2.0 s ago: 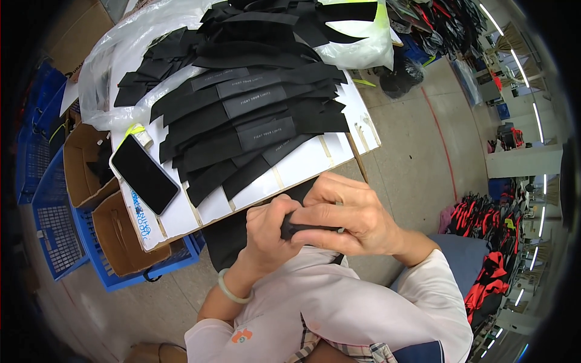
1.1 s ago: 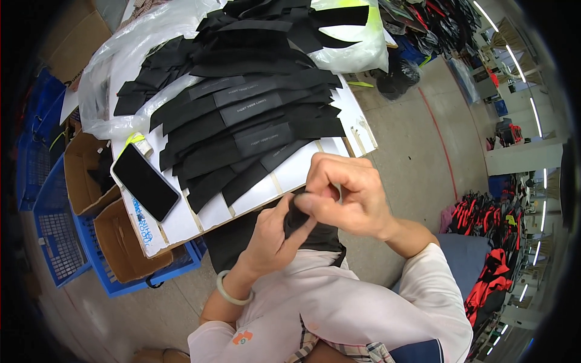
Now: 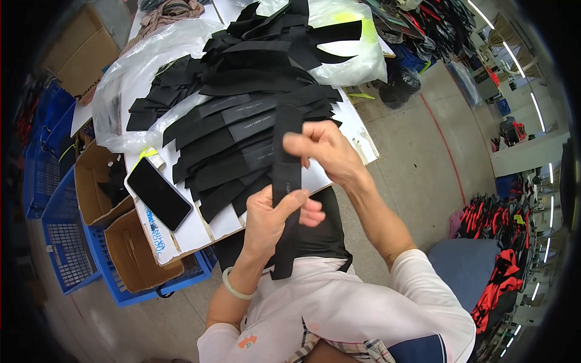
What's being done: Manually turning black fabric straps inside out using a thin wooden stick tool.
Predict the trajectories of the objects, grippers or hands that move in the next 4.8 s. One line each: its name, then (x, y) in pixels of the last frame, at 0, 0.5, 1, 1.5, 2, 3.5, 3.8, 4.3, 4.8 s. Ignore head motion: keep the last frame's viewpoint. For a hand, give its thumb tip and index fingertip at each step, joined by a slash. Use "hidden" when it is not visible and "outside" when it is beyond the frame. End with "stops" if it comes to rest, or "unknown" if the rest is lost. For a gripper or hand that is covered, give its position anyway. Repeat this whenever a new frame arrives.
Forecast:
long black fabric strap: (287, 186) (299, 172) (309, 167) (305, 164) (302, 164) (213, 109) (246, 109) stops
black label sleeve with printed text: (287, 186) (298, 174) (310, 165) (305, 166) (305, 169) (216, 108) (222, 108) (233, 109) (248, 110)
black label sleeve with printed text: hidden hidden hidden hidden hidden (175, 70) (164, 74) (189, 91) (278, 164)
left hand: (304, 193)/(310, 196) (305, 198)/(309, 206) (321, 198)/(327, 201) (315, 194)/(322, 198) (318, 194)/(322, 195) (289, 164)/(285, 152) (286, 166)/(286, 154) (267, 168)/(267, 156) (288, 171)/(289, 178)
right hand: (285, 143)/(291, 154) (302, 146)/(305, 152) (305, 131)/(315, 147) (304, 108)/(318, 127) (293, 135)/(295, 140) (239, 117)/(234, 112) (179, 78)/(176, 72) (200, 86)/(203, 72) (311, 205)/(310, 186)

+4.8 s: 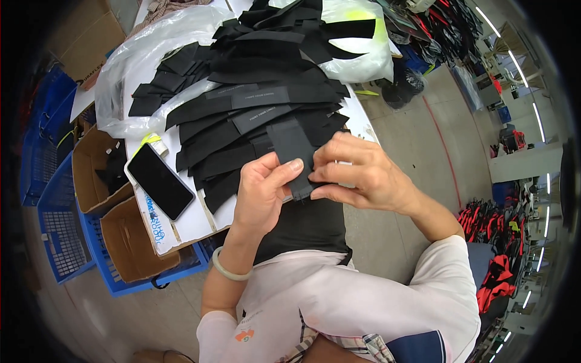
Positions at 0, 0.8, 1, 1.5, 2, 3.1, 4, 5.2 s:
black label sleeve with printed text: (293, 154) (323, 153) (315, 174) (268, 247) (242, 256) (287, 169) (279, 115) (277, 155)
left hand: (300, 162)/(301, 170) (308, 174)/(307, 168) (239, 204)/(247, 199) (199, 315)/(192, 306) (261, 252)/(232, 229) (279, 164)/(280, 162) (269, 135)/(276, 134) (260, 149)/(261, 167)
right hand: (322, 197)/(322, 178) (344, 167)/(329, 160) (356, 159)/(340, 155) (278, 225)/(270, 222) (258, 231)/(247, 229) (285, 158)/(295, 167) (297, 142)/(298, 122) (289, 166)/(283, 139)

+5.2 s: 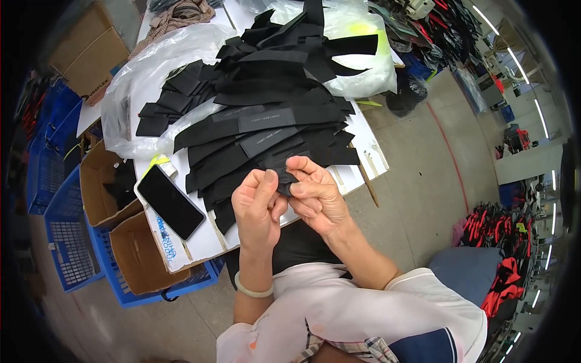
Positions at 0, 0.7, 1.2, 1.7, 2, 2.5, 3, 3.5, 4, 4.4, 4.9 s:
black label sleeve with printed text: (284, 180) (288, 172) (292, 179) (289, 178) (290, 171) (293, 180) (295, 174) (291, 180) (295, 197) (287, 203) (287, 197)
left hand: (267, 172)/(268, 190) (286, 177)/(282, 177) (282, 189)/(288, 178) (279, 181)/(278, 182) (289, 174)/(289, 163) (284, 188)/(288, 174) (278, 185)/(287, 176) (261, 175)/(271, 164) (281, 175)/(276, 151) (274, 167)/(284, 164) (295, 164)/(287, 198)
right hand: (295, 188)/(289, 162) (302, 175)/(291, 154) (305, 182)/(299, 159) (304, 169)/(311, 161) (303, 172)/(305, 162) (305, 181)/(319, 174) (312, 172)/(318, 155) (314, 182)/(318, 191) (289, 206)/(284, 216) (282, 214)/(292, 227) (277, 206)/(283, 199)

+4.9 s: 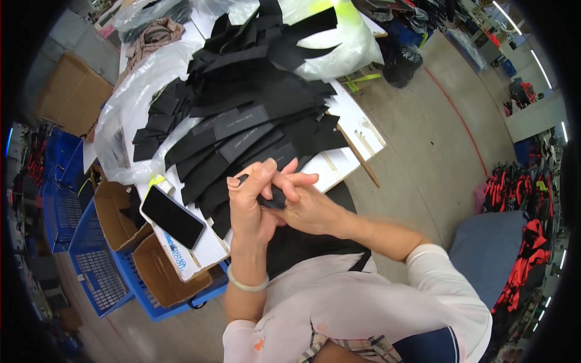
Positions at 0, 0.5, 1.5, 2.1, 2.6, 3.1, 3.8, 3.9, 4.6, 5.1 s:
black label sleeve with printed text: (268, 195) (271, 190) (245, 212) (254, 198) (226, 171) (245, 156) (295, 168) (257, 159) (183, 158) (200, 148)
thin wooden stick: (359, 156) (359, 156) (359, 156) (359, 156) (359, 156) (391, 154) (266, 138) (259, 152) (249, 165) (268, 176)
left hand: (266, 162)/(264, 197) (245, 164)/(271, 171) (271, 194)/(270, 222) (232, 158)/(244, 187) (213, 139)/(228, 159) (221, 128)/(239, 146) (289, 141)/(304, 168) (272, 137)/(284, 168) (197, 150)/(225, 161) (202, 141)/(225, 130)
right hand: (262, 205)/(269, 197) (281, 179)/(282, 216) (282, 255)/(261, 248) (278, 221)/(268, 206) (315, 179)/(314, 160) (414, 201)/(411, 197) (344, 214)/(338, 195) (342, 206)/(335, 188) (330, 216)/(318, 201) (342, 214)/(330, 201)

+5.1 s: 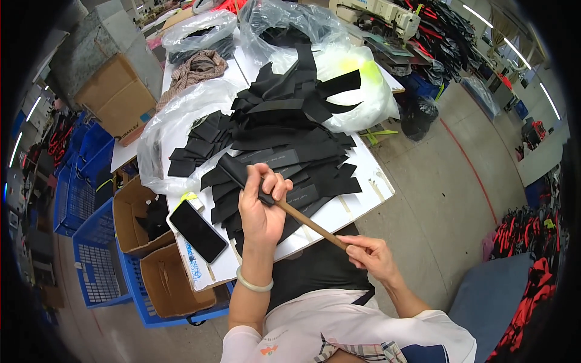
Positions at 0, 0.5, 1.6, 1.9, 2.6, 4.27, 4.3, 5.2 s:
black label sleeve with printed text: (243, 176) (270, 181) (320, 216) (315, 215) (308, 119) (296, 249) (290, 248) (274, 239)
thin wooden stick: (290, 211) (289, 200) (353, 192) (368, 189) stops
long black fabric strap: hidden hidden hidden hidden (329, 113) (336, 235) (337, 234) (324, 240)
left hand: (246, 171)/(265, 166) (261, 180)/(269, 182) (320, 208)/(321, 214) (305, 216)/(303, 206) (296, 97)/(307, 99) (315, 245)/(319, 234) (308, 241)/(315, 234) (260, 219)/(271, 229)
right hand: (350, 249)/(341, 237) (336, 245)/(325, 245) (346, 192)/(345, 182) (327, 202)/(330, 204) (356, 131)/(362, 129) (332, 243)/(339, 230) (333, 241)/(339, 231) (319, 244)/(320, 238)

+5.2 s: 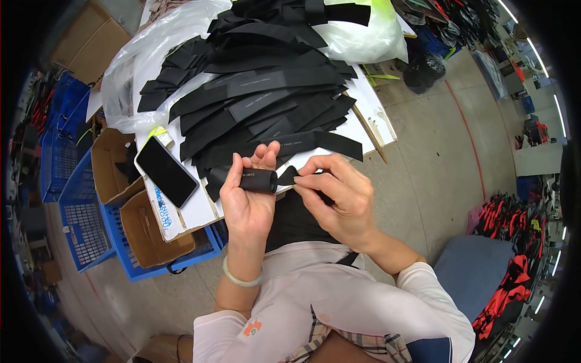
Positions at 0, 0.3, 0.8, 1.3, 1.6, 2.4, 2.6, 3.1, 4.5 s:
black label sleeve with printed text: (250, 180) (252, 182) (229, 165) (211, 158) (226, 161) (286, 149) (293, 143) (245, 84) (252, 81)
long black fabric strap: (310, 184) (307, 201) (266, 193) (266, 189) (265, 188) (272, 125) (283, 126) (245, 86) (248, 83)
left hand: (233, 154)/(245, 166) (234, 155)/(248, 168) (224, 141)/(235, 164) (234, 135)/(238, 163) (244, 143)/(251, 170) (302, 152)/(325, 162) (309, 166)/(317, 168) (303, 162)/(308, 164) (148, 106)/(141, 111)
right hand: (304, 189)/(306, 182) (289, 200)/(291, 193) (272, 207)/(268, 191) (277, 209)/(268, 186) (279, 204)/(275, 189) (275, 132)/(292, 140) (276, 115)/(292, 121) (264, 101)/(253, 88) (279, 129)/(262, 115)

